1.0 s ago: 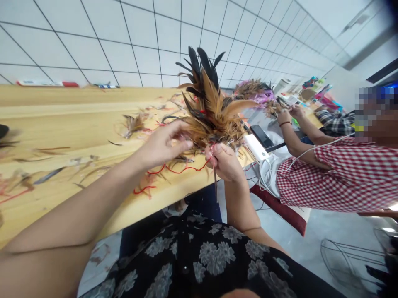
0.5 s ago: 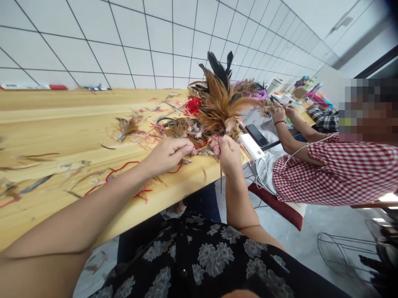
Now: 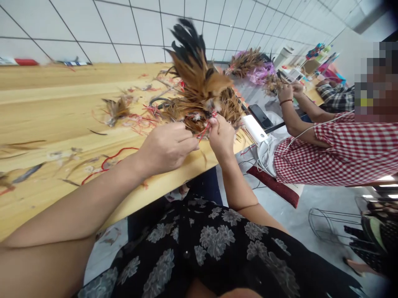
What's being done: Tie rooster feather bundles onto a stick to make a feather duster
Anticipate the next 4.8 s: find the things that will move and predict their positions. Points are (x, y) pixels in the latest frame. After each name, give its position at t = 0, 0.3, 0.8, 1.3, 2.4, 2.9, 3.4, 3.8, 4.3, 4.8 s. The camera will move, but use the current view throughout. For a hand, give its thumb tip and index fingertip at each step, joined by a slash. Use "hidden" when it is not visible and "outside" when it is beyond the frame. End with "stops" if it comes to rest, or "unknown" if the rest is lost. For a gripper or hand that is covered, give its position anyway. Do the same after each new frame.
brown and black feather duster on a stick: (200, 81) (180, 134) (146, 155) (199, 60) (184, 68) (195, 73) (201, 75) (177, 77) (171, 87) (171, 96)
long red string: (115, 157) (136, 177) (124, 171) (111, 166) (109, 167) (138, 174) (141, 173) (144, 174) (106, 167) (108, 167)
left hand: (195, 142)/(188, 150) (185, 128)/(171, 137) unknown
right hand: (213, 116)/(207, 127) (203, 134)/(202, 138) (191, 143)/(193, 155) (212, 101)/(205, 116) (203, 109)/(202, 128) (203, 99)/(201, 111) (204, 99)/(204, 109) (195, 109)/(190, 117) (190, 115)/(189, 124) (190, 118)/(185, 118)

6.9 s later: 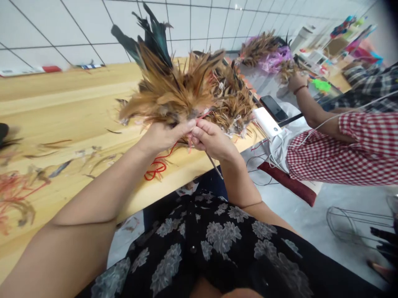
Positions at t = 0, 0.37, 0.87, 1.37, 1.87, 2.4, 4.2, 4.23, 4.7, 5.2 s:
brown and black feather duster on a stick: (174, 89) (231, 78) (247, 89) (208, 96) (202, 93) (196, 93) (211, 83) (211, 81) (191, 81) (192, 83)
long red string: (155, 168) (159, 167) (160, 167) (155, 170) (160, 169) (162, 169) (136, 164) (137, 165) (133, 164) (132, 164)
small brown feather bundle: hidden hidden (185, 119) (211, 131) (204, 121) (201, 121) (197, 103) (198, 104) hidden hidden
left hand: (196, 122)/(193, 125) (180, 105)/(171, 104) (183, 140)/(183, 141) (207, 132)/(208, 134) (203, 125)/(202, 125) (201, 121)/(198, 123) (208, 122)/(196, 119) (209, 122)/(196, 120) (201, 114)/(196, 120) (204, 118)/(196, 124)
right hand: (184, 123)/(191, 135) (224, 109)/(217, 116) (237, 116)/(231, 125) (207, 121)/(207, 130) (206, 125)/(208, 136) (193, 133)/(198, 136) (214, 114)/(212, 128) (214, 114)/(212, 127) (202, 121)/(197, 123) (199, 124)/(196, 124)

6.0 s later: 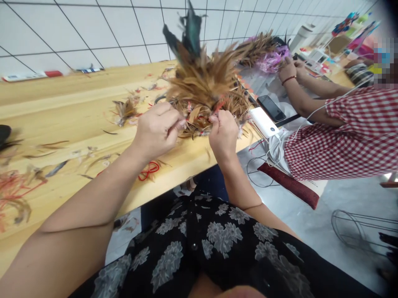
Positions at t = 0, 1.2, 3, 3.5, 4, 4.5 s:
brown and black feather duster on a stick: (202, 76) (201, 79) (170, 88) (159, 82) (171, 84) (199, 70)
long red string: (148, 171) hidden (118, 167) (150, 170) (147, 170) (155, 172)
right hand: (212, 113)/(209, 121) (214, 110)/(210, 123) (197, 115)/(195, 112) (179, 119)/(178, 126) (178, 118)/(185, 131) (196, 99)/(199, 120)

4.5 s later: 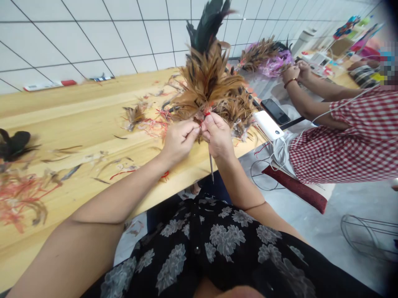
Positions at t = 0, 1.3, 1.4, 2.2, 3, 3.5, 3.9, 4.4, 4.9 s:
brown and black feather duster on a stick: (206, 79) (253, 108) (248, 110) (204, 109) (187, 112) (186, 113) (205, 108) (221, 89) (195, 107)
long red string: (164, 175) (181, 165) (178, 164) (170, 165) (174, 168) (178, 168) (172, 164) (179, 168) (178, 167)
brown feather bundle with white base: hidden (213, 131) (210, 129) (212, 136) (207, 139) (206, 138) hidden hidden hidden
left hand: (200, 129)/(198, 136) (204, 134)/(203, 135) (197, 131)/(197, 130) (212, 135)/(210, 136) (203, 136)/(206, 139) (204, 136)/(209, 138) (189, 113)/(191, 93) (217, 145)/(218, 146) (207, 132)/(202, 140)
right hand: (203, 105)/(206, 125) (248, 131)/(239, 141) (244, 131)/(235, 140) (216, 134)/(213, 138) (197, 143)/(201, 142) (206, 139)/(204, 146) (218, 132)/(216, 140) (224, 122)/(221, 133) (220, 127)/(217, 130)

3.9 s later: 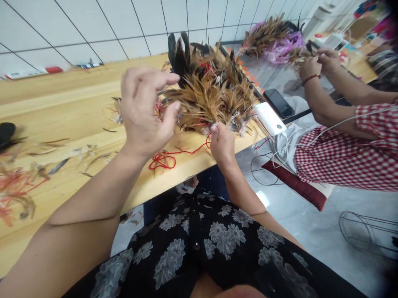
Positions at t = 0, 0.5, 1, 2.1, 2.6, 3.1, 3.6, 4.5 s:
brown and black feather duster on a stick: (198, 98) (215, 76) (187, 97) (200, 86) (201, 79) (203, 64) (217, 56) (187, 57)
long red string: (163, 160) (168, 164) (165, 164) (162, 96) (144, 107) (119, 123) (128, 119) (126, 120)
left hand: (175, 103)/(175, 79) (210, 140)/(212, 140) (197, 126)/(193, 135) (161, 96)/(158, 99) unknown
right hand: (213, 125)/(211, 134) (219, 114)/(215, 127) (216, 120)/(212, 123) (232, 104)/(227, 113) unknown

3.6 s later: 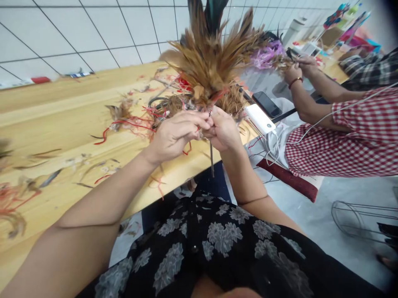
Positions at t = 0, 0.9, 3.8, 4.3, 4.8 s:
brown and black feather duster on a stick: (208, 65) (180, 66) (152, 80) (145, 73) (163, 79)
long red string: (129, 125) (127, 126) (116, 156) (166, 148) (165, 148)
left hand: (199, 134)/(199, 144) (197, 124)/(196, 134) (191, 114)/(187, 113) (176, 103)/(167, 113) (188, 119)/(182, 123)
right hand: (201, 95)/(206, 115) (200, 107)/(199, 111) (185, 111)/(182, 108) (169, 127)/(170, 128) (173, 110)/(184, 132)

